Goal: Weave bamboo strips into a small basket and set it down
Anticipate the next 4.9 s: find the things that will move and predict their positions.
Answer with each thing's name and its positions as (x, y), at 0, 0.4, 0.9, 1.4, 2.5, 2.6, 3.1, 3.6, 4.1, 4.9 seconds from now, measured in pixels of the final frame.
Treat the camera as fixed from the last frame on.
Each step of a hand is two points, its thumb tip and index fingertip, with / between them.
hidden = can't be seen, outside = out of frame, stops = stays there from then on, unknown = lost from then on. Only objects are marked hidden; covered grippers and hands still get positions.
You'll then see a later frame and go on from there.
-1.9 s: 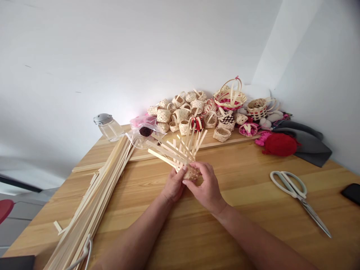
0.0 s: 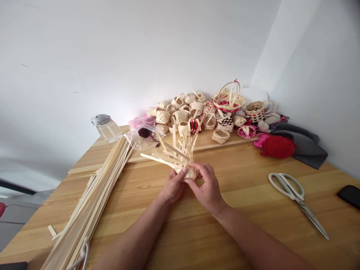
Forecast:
left hand: (187, 168)/(189, 166) (186, 168)/(188, 168) (186, 168)/(189, 166) (188, 170)/(189, 169) (188, 169)/(185, 165) (188, 169)/(184, 165) (186, 169)/(183, 165) (180, 163)/(183, 161) (187, 168)/(186, 165) (183, 165)/(183, 160)

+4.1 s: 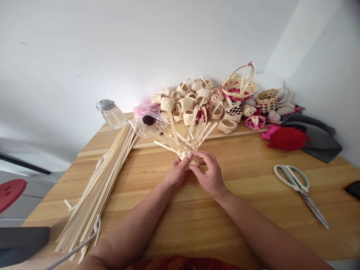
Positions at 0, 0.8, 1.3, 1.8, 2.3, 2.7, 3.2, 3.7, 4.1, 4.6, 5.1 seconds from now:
half-woven bamboo basket with splayed strips: (192, 157) (189, 156) (194, 160) (192, 158) (189, 152) (193, 152) (198, 155) (196, 157) (199, 157) (199, 160) (200, 161)
left hand: (192, 155)/(191, 152) (188, 152)/(188, 147) (201, 164)/(194, 147) (196, 159)/(193, 148) (181, 148)/(189, 148) (182, 148)/(192, 146) (178, 148)/(183, 146) (186, 151)/(174, 145) (193, 157)/(191, 149) (192, 156)/(186, 159) (192, 157)/(186, 157)
right hand: (193, 165)/(193, 154) (197, 160)/(201, 150) (208, 154)/(213, 140) (202, 161)/(204, 154) (207, 160)/(202, 161) (194, 160)/(196, 150) (197, 160)/(196, 150) (195, 158)/(191, 156) (195, 161)/(191, 155) (188, 170)/(189, 159) (191, 167)/(191, 161)

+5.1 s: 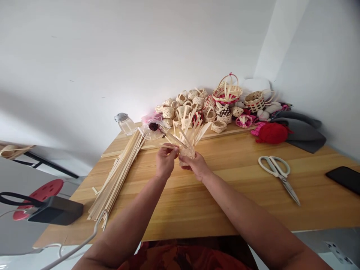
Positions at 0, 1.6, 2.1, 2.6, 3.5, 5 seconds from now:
left hand: (179, 148)/(176, 149) (178, 145)/(174, 148) (176, 146)/(172, 149) (170, 148)/(164, 152) (173, 148)/(171, 152) (175, 151)/(173, 152)

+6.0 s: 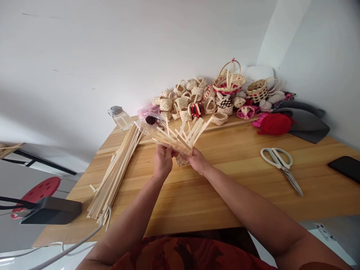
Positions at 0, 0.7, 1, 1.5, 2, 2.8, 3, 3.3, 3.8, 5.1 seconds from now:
left hand: (172, 145)/(169, 148) (170, 142)/(165, 141) (173, 143)/(165, 142) (176, 146)/(172, 147) (175, 144)/(171, 146) (168, 142)/(165, 148) (176, 145)/(173, 145) (175, 144)/(171, 147) (173, 143)/(171, 147) (173, 140)/(174, 143)

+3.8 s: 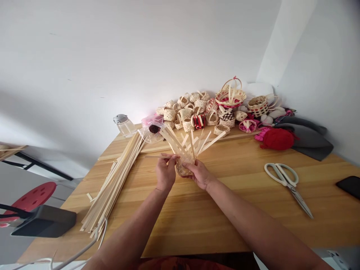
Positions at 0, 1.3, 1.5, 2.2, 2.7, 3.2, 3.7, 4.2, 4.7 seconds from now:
left hand: (176, 155)/(173, 158) (176, 151)/(176, 154) (176, 152)/(176, 157) (177, 155)/(174, 154) (180, 156)/(176, 160) (176, 153)/(174, 158) (174, 153)/(167, 152) (174, 154)/(168, 154) (179, 156)/(174, 157)

